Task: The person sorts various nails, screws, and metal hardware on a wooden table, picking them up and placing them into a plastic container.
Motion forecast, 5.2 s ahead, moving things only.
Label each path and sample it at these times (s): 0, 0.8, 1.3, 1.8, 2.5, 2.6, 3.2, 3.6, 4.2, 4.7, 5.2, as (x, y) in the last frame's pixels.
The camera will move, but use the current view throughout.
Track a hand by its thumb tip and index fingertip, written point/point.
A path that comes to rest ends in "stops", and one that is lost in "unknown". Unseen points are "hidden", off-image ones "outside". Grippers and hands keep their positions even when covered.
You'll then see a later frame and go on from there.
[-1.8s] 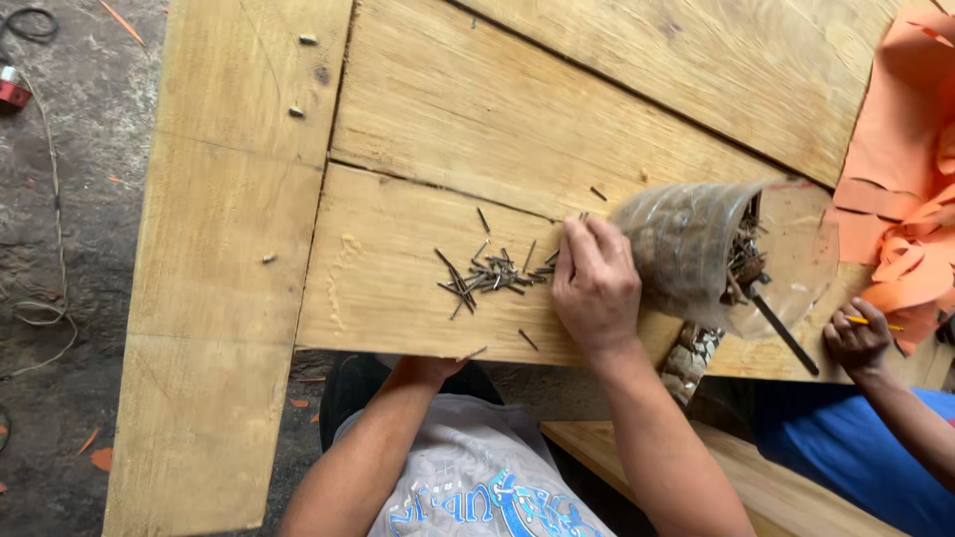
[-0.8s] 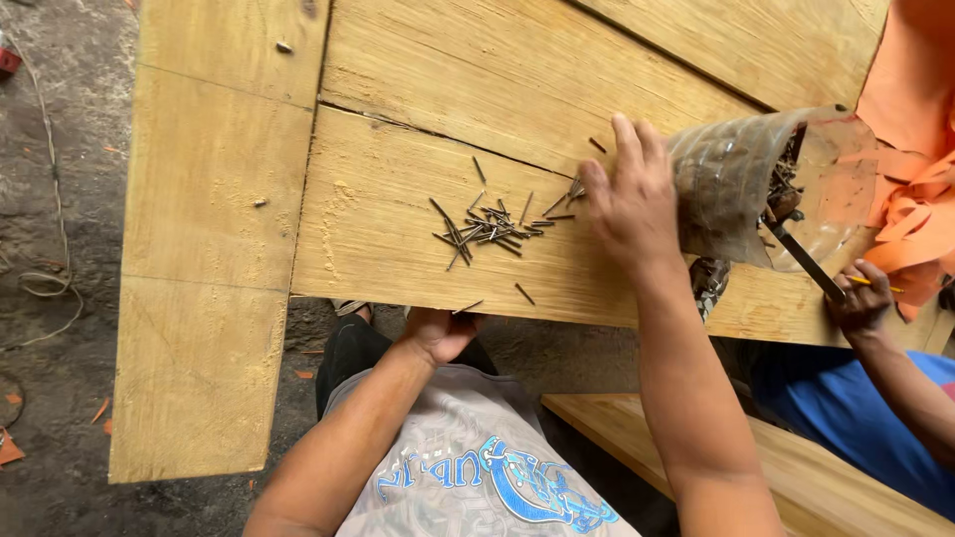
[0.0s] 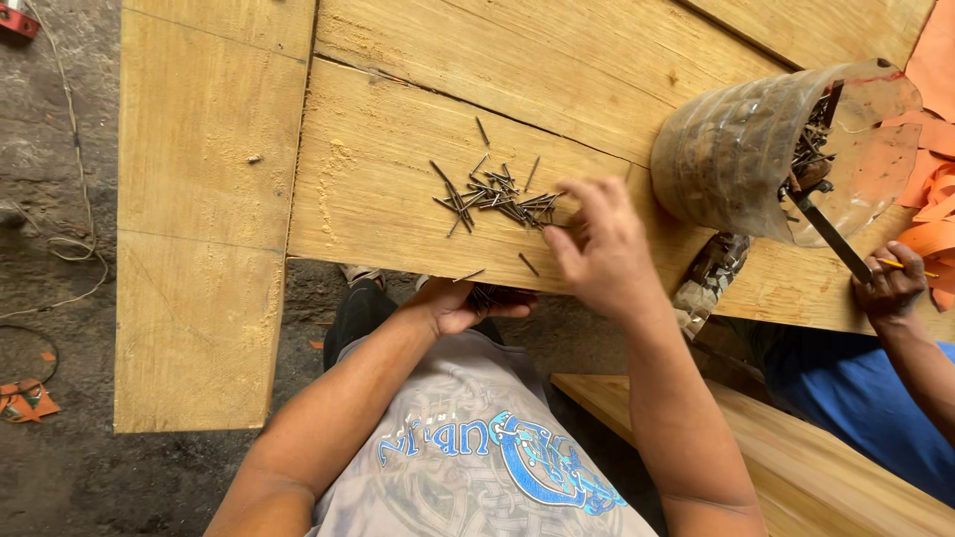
handful of dark nails: (482, 298) (488, 293) (462, 289) (460, 287) (409, 308) (382, 336) (379, 232) (422, 207) (424, 195) (451, 195) (439, 199)
small pile of rusty nails: (494, 195) (494, 195) (494, 195) (429, 215) hidden hidden hidden hidden hidden hidden hidden
left hand: (490, 244)/(526, 259) (487, 245)/(521, 265) (462, 247)/(491, 261) (450, 245)/(478, 257) (411, 275)/(421, 291) (382, 298)/(395, 316) (347, 186)/(383, 195) (389, 148)/(420, 143) (404, 146)/(438, 125) (403, 141)/(461, 139) (411, 144)/(446, 163)
right hand: (543, 231)/(560, 181) (537, 216)/(544, 206) (476, 288)/(490, 281) (416, 287)/(387, 202) (450, 183)/(459, 173) (442, 196)/(454, 177) (498, 126)/(501, 130) (432, 171)/(437, 147) (525, 188)/(535, 175) (497, 186)/(513, 166) (517, 285)/(497, 238)

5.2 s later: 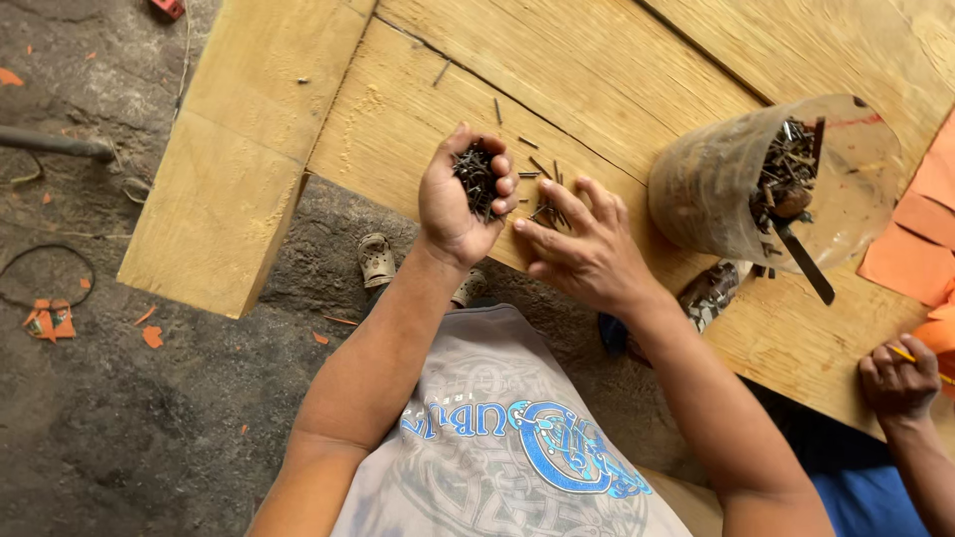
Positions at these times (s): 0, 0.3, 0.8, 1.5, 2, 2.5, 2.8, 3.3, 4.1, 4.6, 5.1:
handful of dark nails: (476, 178) (478, 184) (475, 181) (447, 200) (451, 194) (377, 263) (331, 272) (342, 302) (397, 262) (456, 272) (482, 274)
left hand: (462, 128)/(488, 147) (441, 132)/(493, 142) (436, 131)/(493, 136) (421, 145)/(454, 160) (420, 155)/(464, 154) (342, 213)/(376, 223) (299, 227)/(336, 235) (322, 254)/(347, 268) (380, 229)/(401, 217) (453, 235)/(480, 237) (478, 235)/(505, 241)
right hand: (527, 272)/(517, 225) (535, 228)/(537, 211) (529, 172)/(529, 163) (537, 169)/(543, 158) (507, 169)/(518, 181) (443, 110)/(447, 110) (414, 84)/(433, 87) (391, 227)/(375, 203) (438, 195)/(460, 180) (456, 262)/(479, 262) (544, 193)/(554, 190)

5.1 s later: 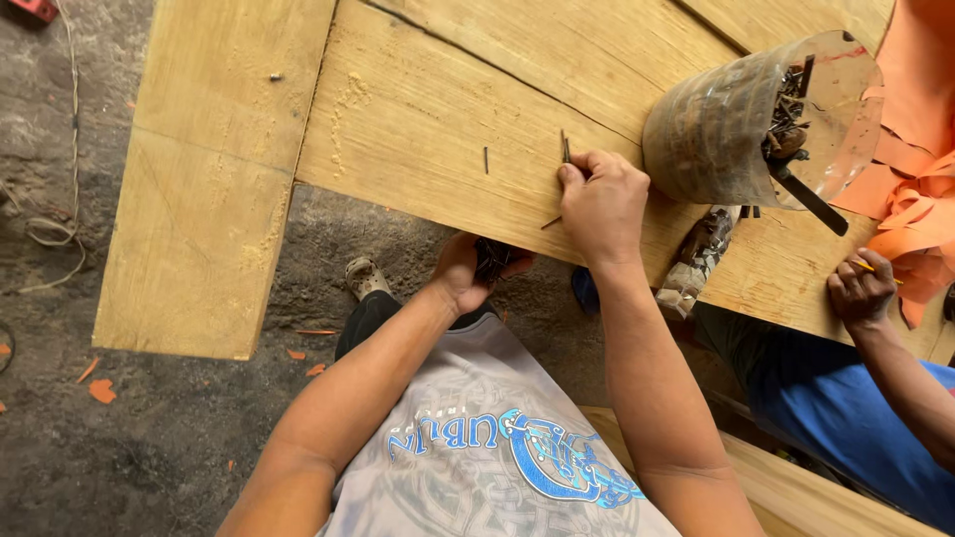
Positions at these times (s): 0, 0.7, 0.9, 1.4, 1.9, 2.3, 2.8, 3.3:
handful of dark nails: (492, 258) (492, 269) (497, 270) (499, 262) (481, 253) (479, 246) (459, 264) (430, 298)
left hand: (485, 217)/(513, 220) (488, 210)/(520, 221) (490, 214)/(525, 221) (498, 223)/(515, 223) (470, 213)/(501, 217) (465, 211)/(495, 214) (456, 225)/(476, 240) (429, 261)/(442, 277)
right hand: (560, 164)/(570, 159) (521, 250)/(531, 241) (559, 228)/(575, 184) (529, 241)/(532, 229) (496, 186)/(511, 186) (486, 185)/(502, 187) (754, 185)/(783, 171) (809, 114)/(790, 60)

